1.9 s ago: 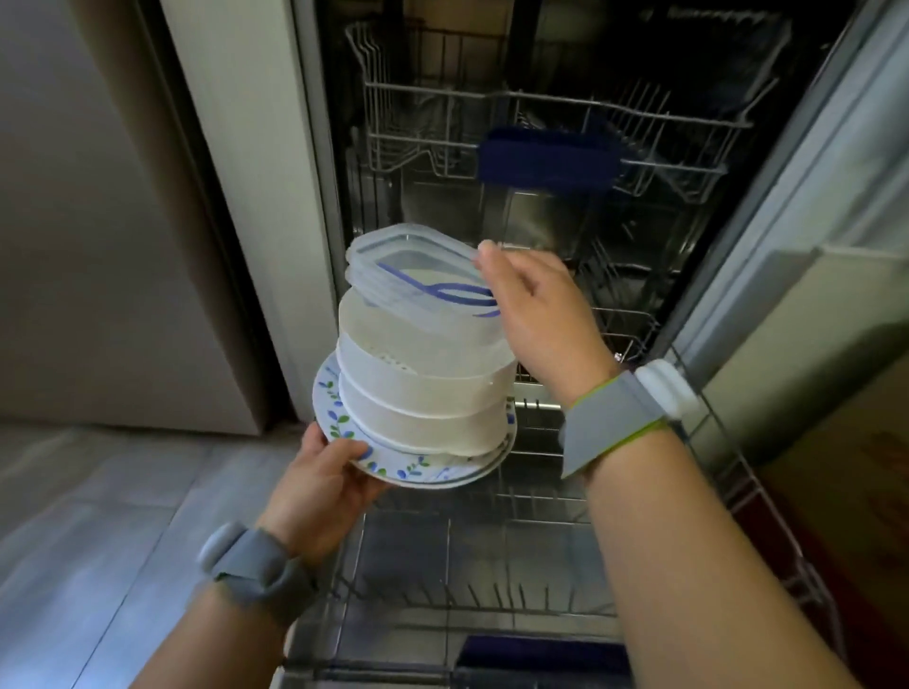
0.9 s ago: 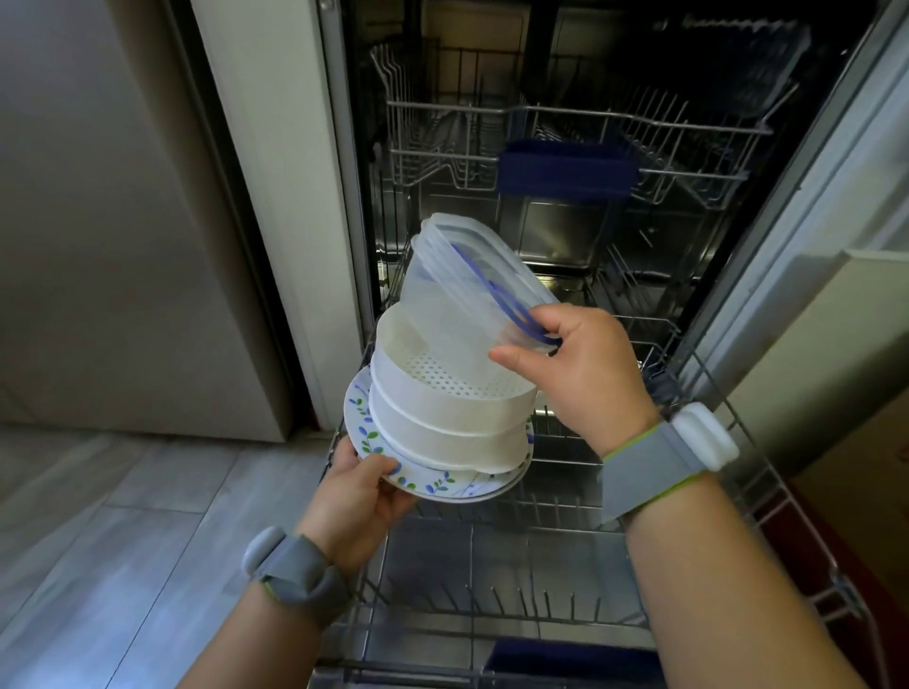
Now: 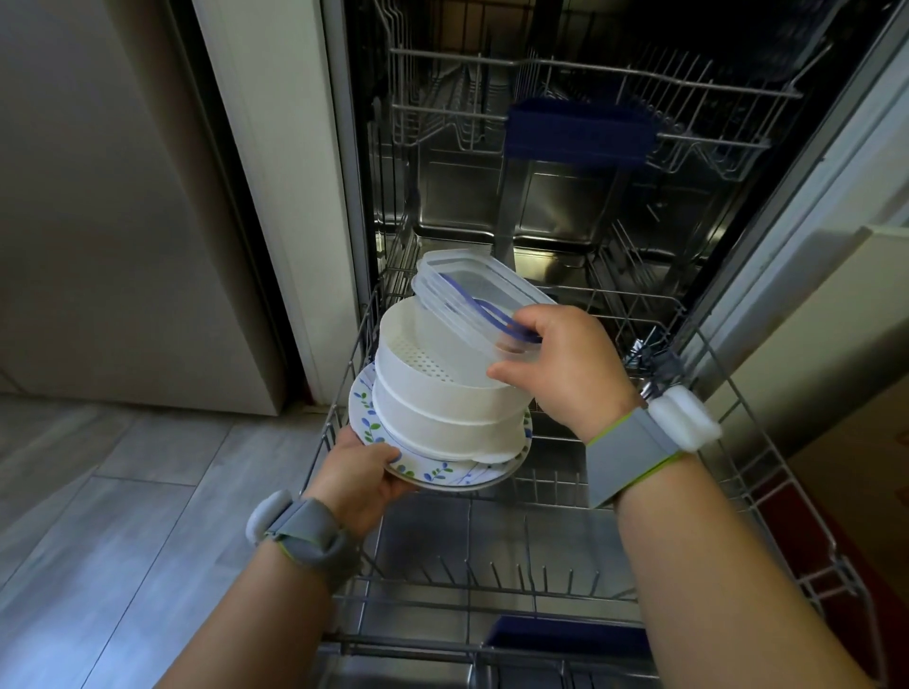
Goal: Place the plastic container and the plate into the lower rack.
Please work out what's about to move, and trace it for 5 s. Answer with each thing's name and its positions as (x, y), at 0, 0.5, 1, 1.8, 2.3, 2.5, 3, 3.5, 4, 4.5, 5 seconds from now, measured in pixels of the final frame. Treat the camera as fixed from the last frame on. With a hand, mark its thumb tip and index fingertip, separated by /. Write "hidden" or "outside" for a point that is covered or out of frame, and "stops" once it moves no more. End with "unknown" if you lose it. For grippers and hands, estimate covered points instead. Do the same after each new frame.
clear plastic container: (480, 303) (464, 300) (593, 211) (646, 379) (619, 426) (612, 432) (606, 435) (607, 437) (596, 434) (607, 433) (604, 439)
blue sealing rings: (493, 313) (470, 307) (688, 203) (677, 432) (666, 437) (666, 436) (703, 401) (707, 383) (708, 377) (668, 446) (638, 415)
white perforated steamer basket: (449, 409) (444, 412) (452, 429) stops
left hand: (397, 456)/(392, 413) (370, 435)/(352, 429) (379, 369)/(385, 302) (621, 395)/(619, 363) (629, 470)/(620, 363) (617, 465)/(616, 383) (609, 466)/(610, 389) (600, 465)/(615, 382) (588, 437)/(596, 383) (593, 437)/(603, 395) (592, 446)/(606, 404)
right hand: (491, 365)/(505, 352) (478, 325)/(495, 347) (674, 218)/(649, 245) (685, 420)/(664, 406) (650, 442)/(650, 447) (643, 450)/(645, 447) (726, 394)/(702, 399) (732, 353)/(715, 366) (731, 357)/(718, 358) (668, 395)/(664, 411) (646, 435)/(642, 439)

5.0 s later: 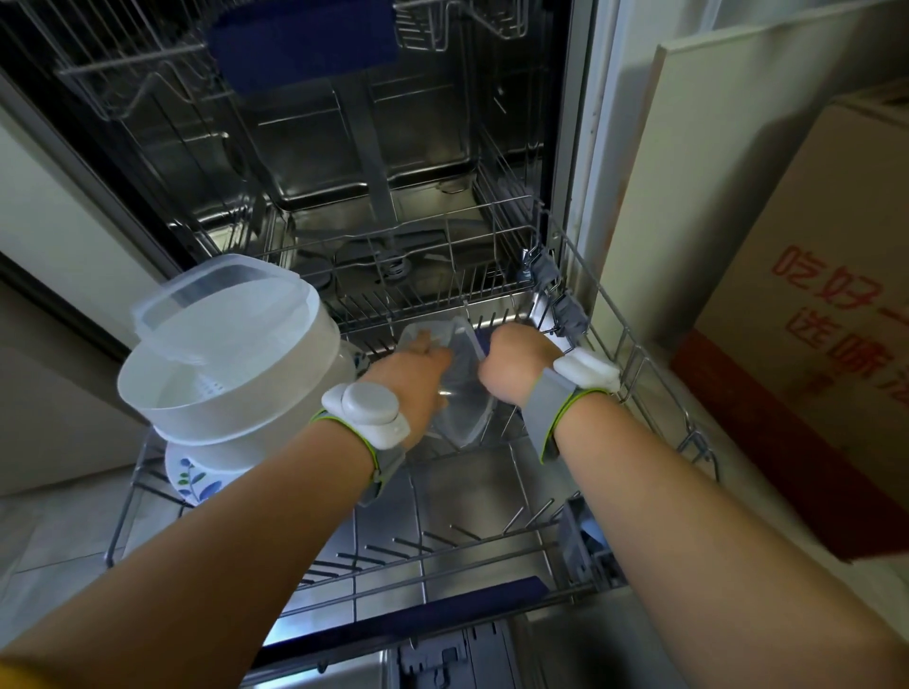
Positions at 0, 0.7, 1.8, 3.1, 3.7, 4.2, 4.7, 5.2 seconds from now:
clear plastic container: (454, 379) (455, 366) (466, 373) (470, 361) (439, 357) (442, 377) (427, 363) (447, 386)
blue sealing rings: (486, 341) (498, 340) (527, 400) (532, 405) (516, 401) (503, 395) (511, 402) (520, 408)
left hand: (440, 392)/(450, 341) (449, 378)/(455, 317) (460, 394)/(464, 329) (471, 380)/(464, 306) (440, 370)/(439, 294) (431, 398)/(418, 315) (410, 396)/(388, 318) (422, 414)/(419, 324)
right hand: (496, 360)/(499, 364) (507, 355)/(514, 365) (517, 370)/(526, 376) (521, 336)/(534, 353) (487, 331)/(510, 351) (493, 360)/(505, 372) (468, 334)/(498, 355) (481, 360)/(507, 382)

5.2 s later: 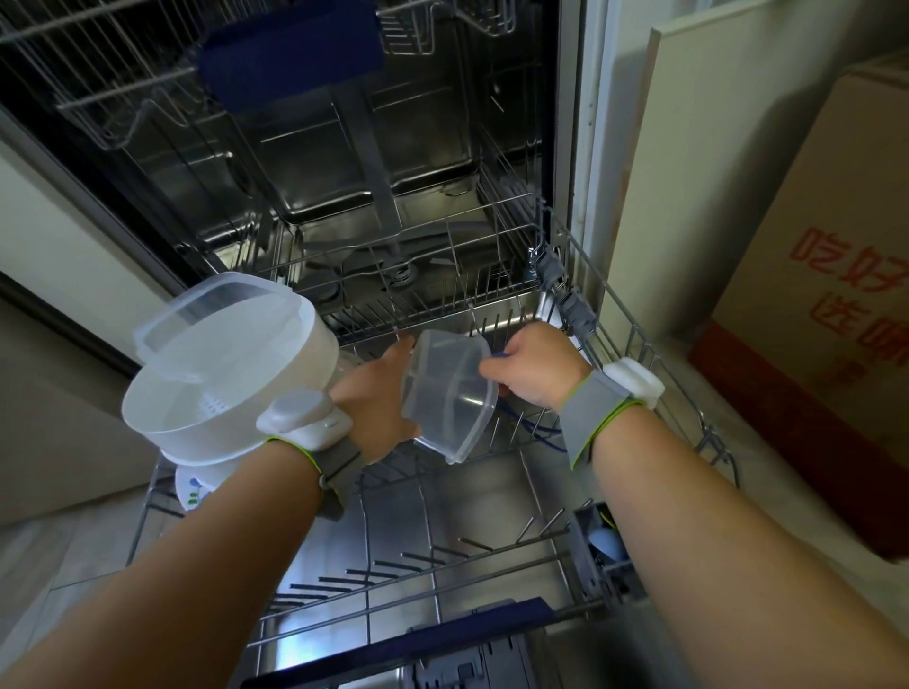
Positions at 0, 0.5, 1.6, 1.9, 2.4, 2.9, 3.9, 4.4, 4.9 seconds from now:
clear plastic container: (452, 393) (440, 344) (463, 367) (477, 357) (482, 355) (469, 339) (533, 380) (525, 382) (525, 382)
blue sealing rings: (528, 412) (530, 408) (532, 399) (547, 337) (543, 320) (579, 277) (578, 283) (527, 337) (503, 359)
left hand: (427, 422)/(420, 331) (414, 378)/(407, 299) (438, 393)/(431, 357) (462, 391)/(429, 329) (505, 405)/(461, 312) (512, 311)/(433, 280) (510, 339)/(478, 312) unknown
right hand: (486, 365)/(513, 387) (485, 341)/(505, 360) (519, 333)/(532, 360) (555, 268)/(541, 291) (545, 259)/(534, 286) (603, 218)/(582, 242) (566, 241)/(568, 269) (566, 292)/(567, 300) (550, 316)/(551, 318)

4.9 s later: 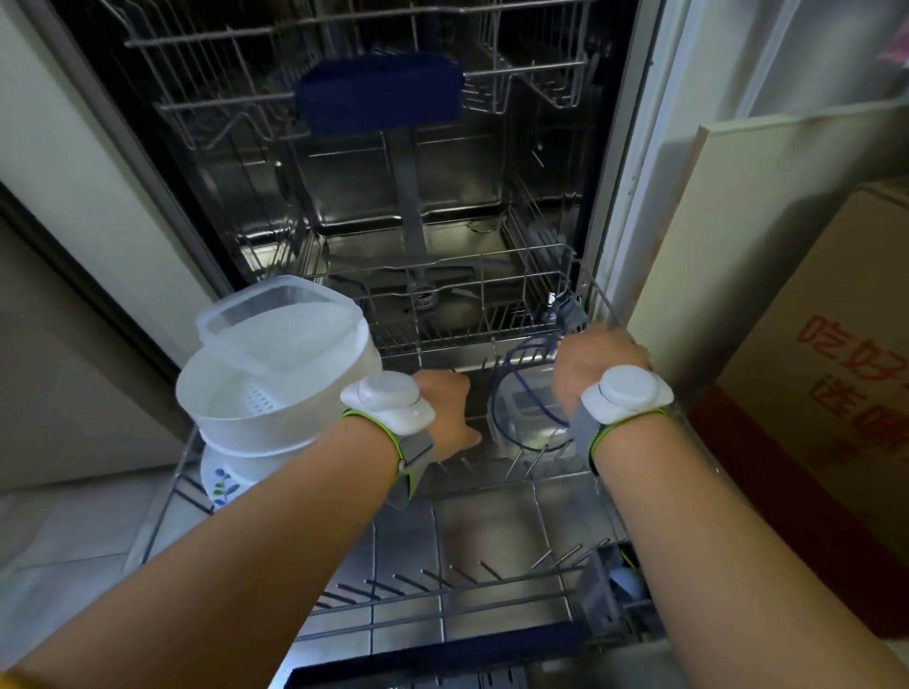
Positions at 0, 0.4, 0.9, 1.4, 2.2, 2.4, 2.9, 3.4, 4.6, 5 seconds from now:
clear plastic container: (278, 327) (268, 313) (313, 202) (454, 326) (442, 424) (444, 416) (421, 435) (421, 435) (458, 446) (454, 445)
white perforated steamer basket: (277, 379) (277, 379) (273, 369) (283, 370) (279, 372) (275, 372) (281, 363) (428, 251) (522, 280) (510, 321)
left hand: (482, 425)/(462, 388) (369, 380)/(358, 387) (313, 429)/(283, 348) (316, 424)/(306, 393) (303, 437)/(291, 392) (299, 434)/(295, 387) (302, 415)/(293, 370) (394, 244)/(401, 252) (455, 475)/(470, 395) (520, 359)/(459, 301)
right hand: (575, 361)/(573, 362) (347, 334)/(306, 312) (376, 250)/(364, 245) (508, 303)/(495, 303) (496, 380)/(495, 391) (501, 377)/(501, 383) (474, 388)/(471, 390) (487, 259)/(447, 282) (576, 304)/(553, 303) (565, 323)/(559, 332)

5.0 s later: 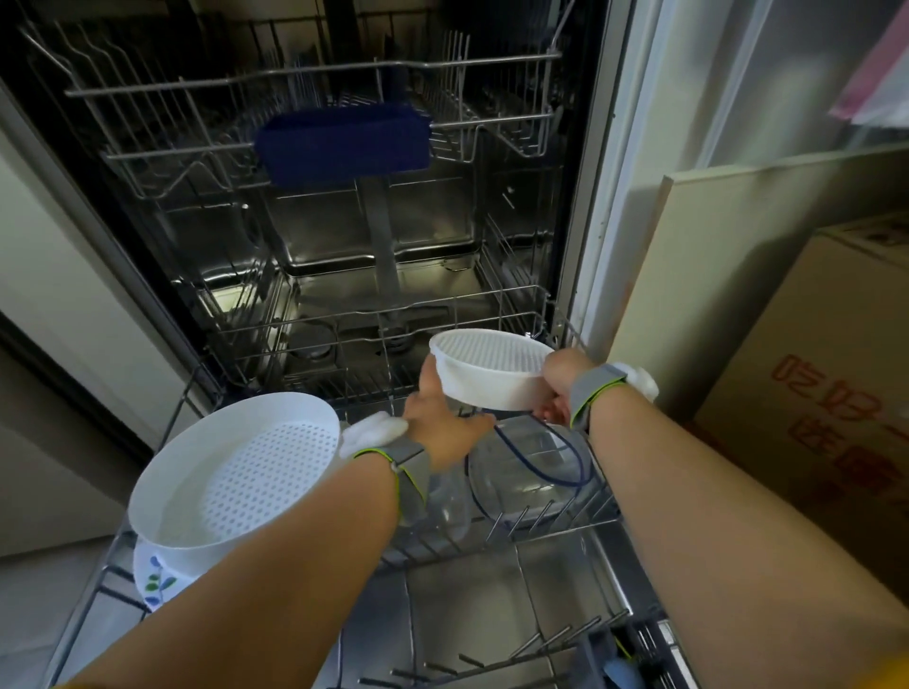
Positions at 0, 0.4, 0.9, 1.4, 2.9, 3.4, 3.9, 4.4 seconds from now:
white perforated steamer basket: (493, 368) (499, 355) (493, 358) (514, 340) (505, 372) (486, 373) stops
white perforated steamer basket: (237, 480) (237, 480) (237, 480) (237, 480) (237, 480) (237, 480) (257, 461) (273, 416)
left hand: (504, 415)/(438, 351) (497, 389)/(450, 336) (496, 382)/(480, 343) (505, 383)/(503, 339) (497, 413)/(464, 364) (453, 530)/(451, 474) (389, 548)/(393, 478) (253, 598)/(245, 660)

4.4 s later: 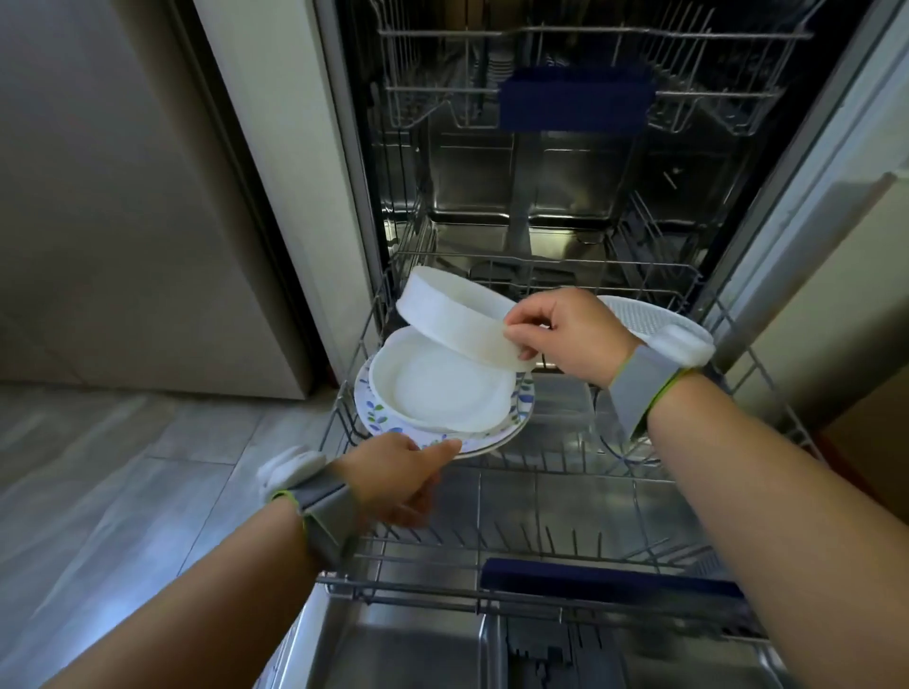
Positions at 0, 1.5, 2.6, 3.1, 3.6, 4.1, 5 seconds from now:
white perforated steamer basket: (466, 320) (577, 353) (514, 298) (510, 314) (509, 323) (448, 316) (448, 316)
shallow white dish with tabs: (440, 384) (406, 369) (392, 366) (413, 365) (407, 369) (403, 362) (455, 256)
stacked floral plates: (443, 402) (400, 389) (384, 386) (405, 386) (396, 391) (403, 387) (368, 385)
left hand: (457, 439)/(439, 484) (380, 412)/(375, 388) (373, 401)/(367, 392) (393, 399)/(387, 389) (384, 401)/(376, 385) (394, 387)/(396, 374) (337, 399)/(328, 388)
right hand: (510, 328)/(503, 336) (589, 381)/(613, 380) (537, 311)/(533, 332) (549, 333)/(539, 366) (563, 320)/(561, 320) (417, 417)/(414, 372) (487, 268)/(480, 268)

